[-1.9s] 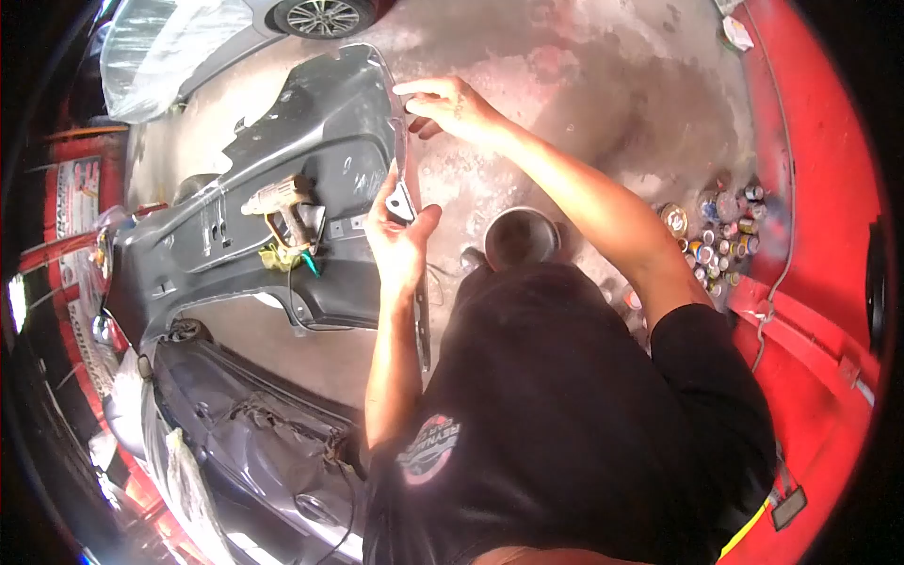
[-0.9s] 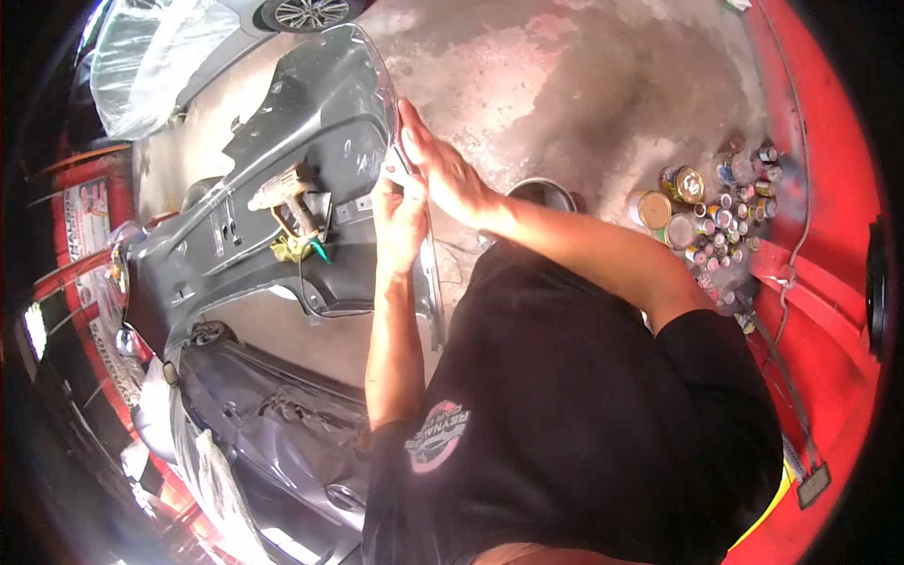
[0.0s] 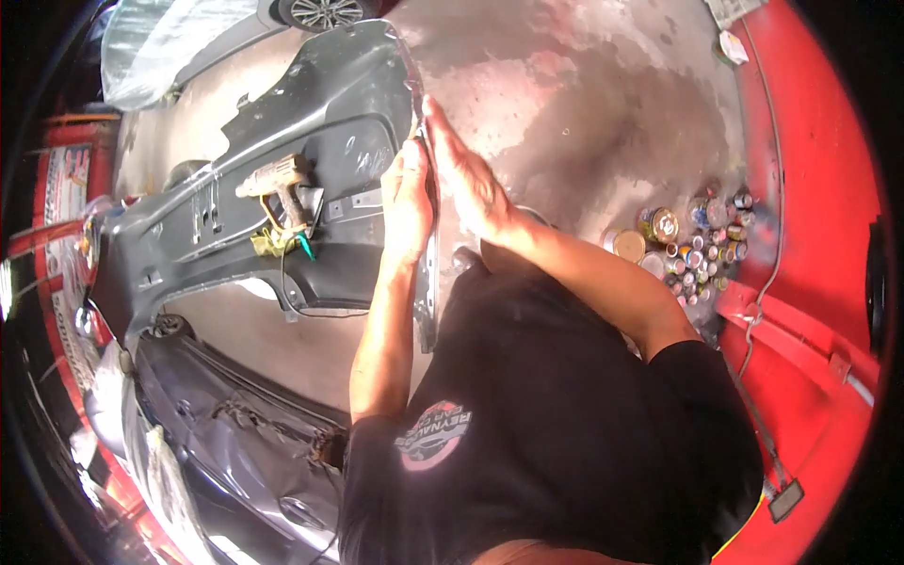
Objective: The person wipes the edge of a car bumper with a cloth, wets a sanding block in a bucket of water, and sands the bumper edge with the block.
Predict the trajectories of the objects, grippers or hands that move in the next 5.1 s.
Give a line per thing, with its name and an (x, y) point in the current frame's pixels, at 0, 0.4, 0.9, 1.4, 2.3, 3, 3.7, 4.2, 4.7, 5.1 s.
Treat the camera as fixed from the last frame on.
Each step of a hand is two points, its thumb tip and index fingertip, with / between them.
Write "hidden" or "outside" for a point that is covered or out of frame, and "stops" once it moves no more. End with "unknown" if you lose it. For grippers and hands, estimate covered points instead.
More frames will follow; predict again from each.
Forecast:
yellow-green cloth: (273, 243) (273, 243) (273, 243) (260, 247) (399, 128) (380, 132) (384, 150) (398, 106) (388, 99) (383, 36)
left hand: (413, 140)/(436, 127) (445, 186)/(414, 135) (435, 189)/(406, 131) (435, 175)/(422, 135) (425, 174)/(409, 131) (416, 178)/(404, 148) (422, 178)/(413, 151) (411, 179)/(402, 147) (409, 179)/(403, 152) (423, 178)/(426, 148)
right hand: (439, 143)/(431, 101) (420, 108)/(395, 88) (293, 156)/(269, 150) (278, 245)/(275, 245) (389, 99)/(394, 95) (390, 120)/(388, 106) (391, 125)/(396, 114) (377, 82)/(379, 79) (388, 73)/(386, 77) (387, 12)/(386, 13)

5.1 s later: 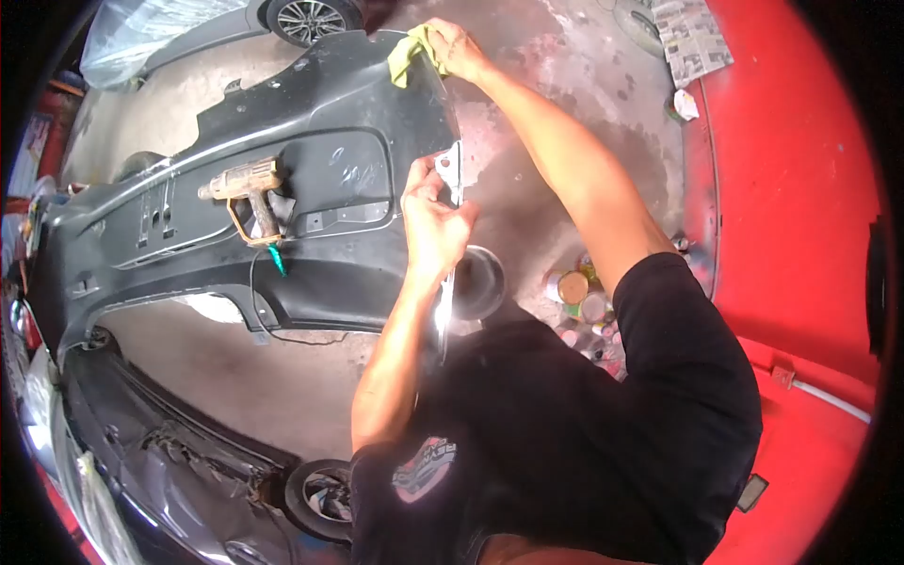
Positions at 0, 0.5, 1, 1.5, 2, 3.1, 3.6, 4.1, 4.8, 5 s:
yellow-green cloth: (411, 54) (462, 112) (578, 130) (469, 147) (470, 143) (479, 120) (494, 172) (502, 224) (504, 242) (506, 242)
left hand: (463, 203)/(470, 173) (470, 207)/(471, 175) (498, 196)/(475, 153) (489, 199)/(482, 171) (497, 197)/(489, 171) (512, 193)/(495, 153) (482, 162)/(484, 167) (477, 162)/(481, 161) (473, 188)/(476, 183) (468, 183)/(471, 177)
right hand: (428, 31)/(422, 32) (481, 107)/(461, 94) (606, 118)/(585, 102) (484, 126)/(470, 100) (481, 124)/(467, 96) (492, 109)/(480, 86) (502, 157)/(498, 126) (515, 209)/(499, 180) (492, 195)/(495, 190) (493, 190)/(491, 186)

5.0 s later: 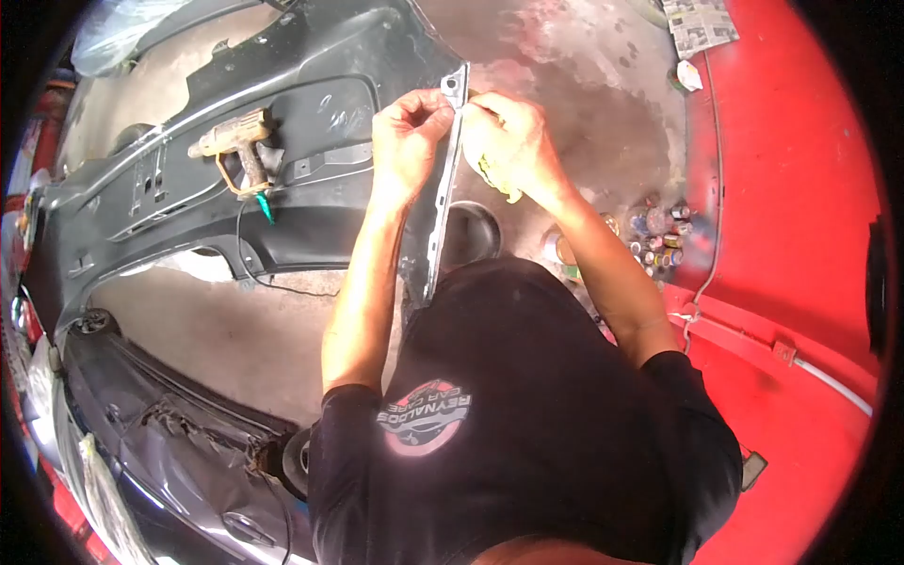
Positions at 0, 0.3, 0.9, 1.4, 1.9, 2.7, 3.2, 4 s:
yellow-green cloth: (490, 164) (497, 167) (481, 170) (483, 143) (414, 75) (461, 161) (519, 174) (511, 258)
left hand: (449, 105)/(452, 99) (450, 109)/(453, 105) (459, 95)/(465, 95) (480, 131)/(445, 103) (472, 153)/(463, 119) (494, 150)/(483, 105) (493, 160)/(457, 114) (463, 247)/(431, 186)
right hand: (474, 110)/(473, 109) (476, 111)/(471, 111) (509, 115)/(494, 113) (550, 92)/(528, 101) (468, 83)/(476, 46) (529, 126)/(502, 113) (570, 144)/(559, 143) (572, 267)/(567, 260)

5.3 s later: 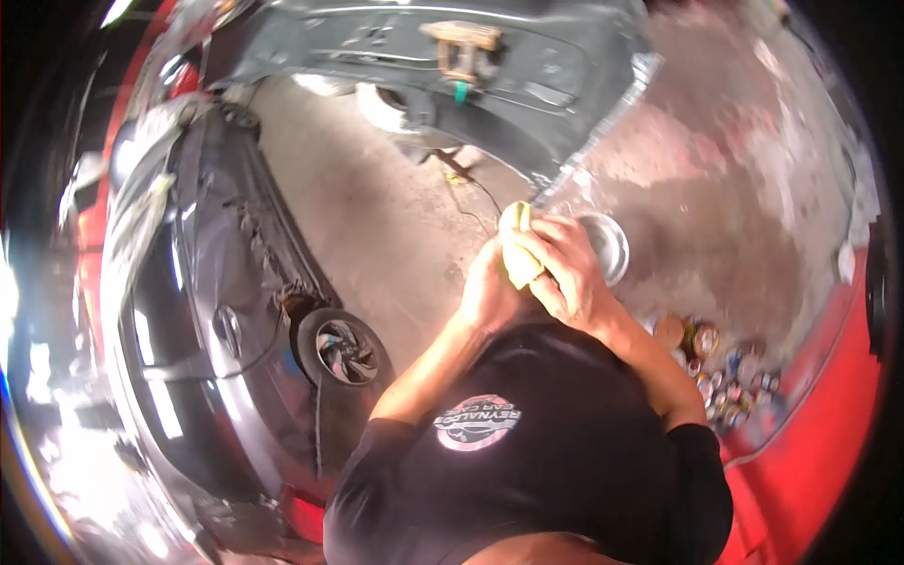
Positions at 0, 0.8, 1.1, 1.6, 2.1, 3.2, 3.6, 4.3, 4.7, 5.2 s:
yellow-green cloth: (520, 247) (421, 166) (452, 78) (509, 98) (509, 98) hidden hidden hidden hidden hidden
corded heat gun: (462, 44) (462, 44) (462, 44) (464, 39) (480, 35) (262, 119) (284, 105) (281, 72) (281, 57) (286, 48)
left hand: (499, 229)/(529, 215) (347, 295)/(350, 275) (377, 336)/(381, 331) (385, 328)/(389, 328) (367, 315)/(374, 315) (242, 193)/(247, 194) (253, 218)/(254, 219) (212, 138)/(215, 138) (214, 121)/(217, 123) (217, 107)/(220, 109)
right hand: (536, 265)/(522, 234) (368, 197)/(348, 175) (410, 95)/(399, 75) (448, 59)/(459, 48) (457, 44)/(463, 34) (252, 119)/(242, 109) (265, 102)/(274, 99) (266, 86)/(269, 84) (263, 66)/(265, 64) (273, 48)/(276, 48)

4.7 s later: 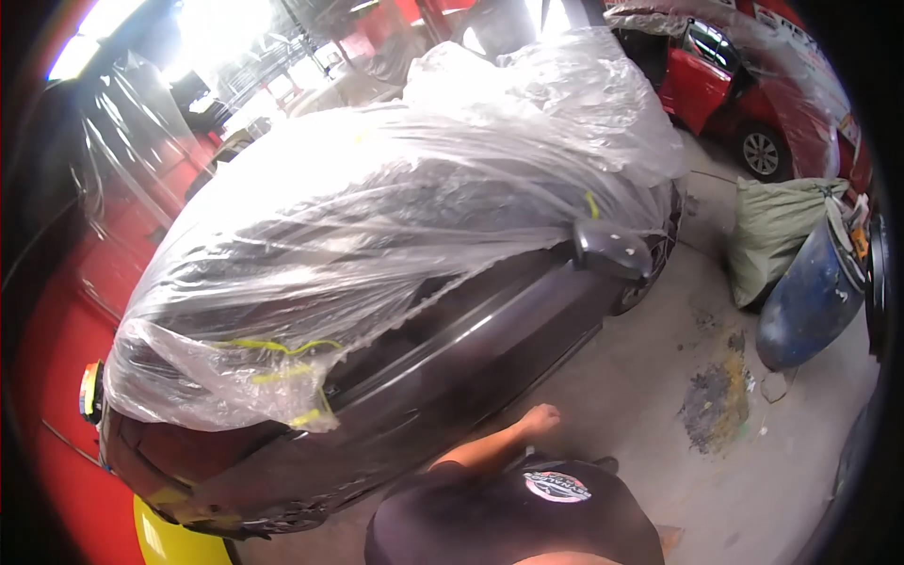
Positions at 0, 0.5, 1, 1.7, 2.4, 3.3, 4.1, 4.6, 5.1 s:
corded heat gun: (668, 538) (729, 469) (772, 420) (813, 352) (799, 249) (818, 176) (841, 144) hidden hidden
left hand: (557, 417)/(558, 412) (619, 376)/(618, 377) (681, 314)/(679, 317) (770, 258)/(767, 257) (795, 212)/(802, 234) (819, 153)/(825, 172) (836, 125)/(844, 140) unknown
right hand: (659, 525)/(664, 524) (728, 476)/(729, 473) (771, 424)/(770, 424) (818, 347)/(820, 341) (811, 236)/(810, 226) (781, 346)/(784, 352) (859, 304)/(857, 313) (865, 280)/(867, 287) unknown

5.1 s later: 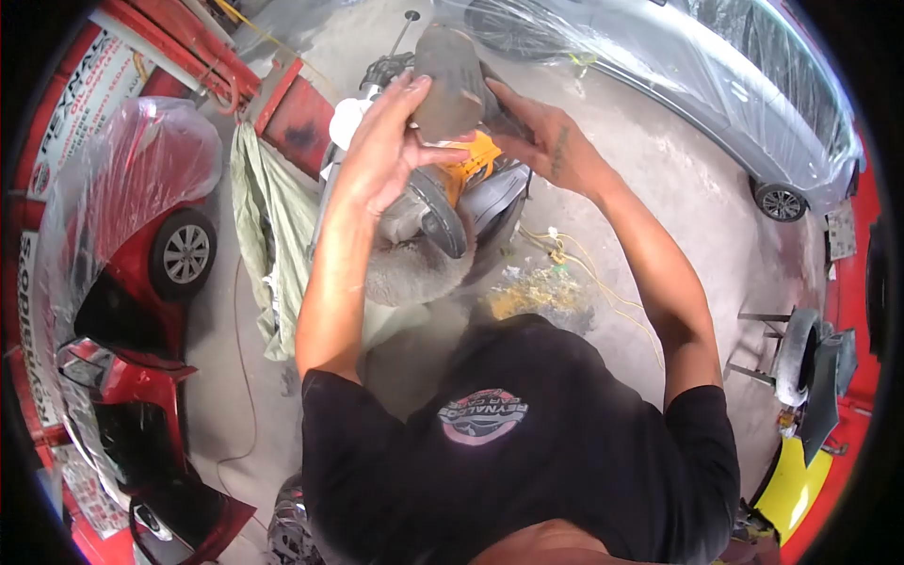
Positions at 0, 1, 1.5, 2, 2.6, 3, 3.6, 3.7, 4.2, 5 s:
corded heat gun: (449, 88) (444, 119) (444, 119) hidden hidden hidden hidden hidden hidden hidden
left hand: (418, 80)/(449, 84) (399, 212)/(395, 183) (671, 377)/(679, 358) (646, 360)/(639, 355) (752, 391)/(748, 386) (817, 452)/(821, 447) (822, 449)/(823, 444) (821, 450)/(824, 443) (831, 436)/(838, 426) (775, 447)/(770, 444)
right hand: (503, 139)/(491, 78) (549, 179)/(544, 146) (610, 410)/(612, 405) (633, 463)/(630, 460) (699, 492)/(698, 491) (716, 493)/(714, 489) (752, 489)/(751, 485) stops

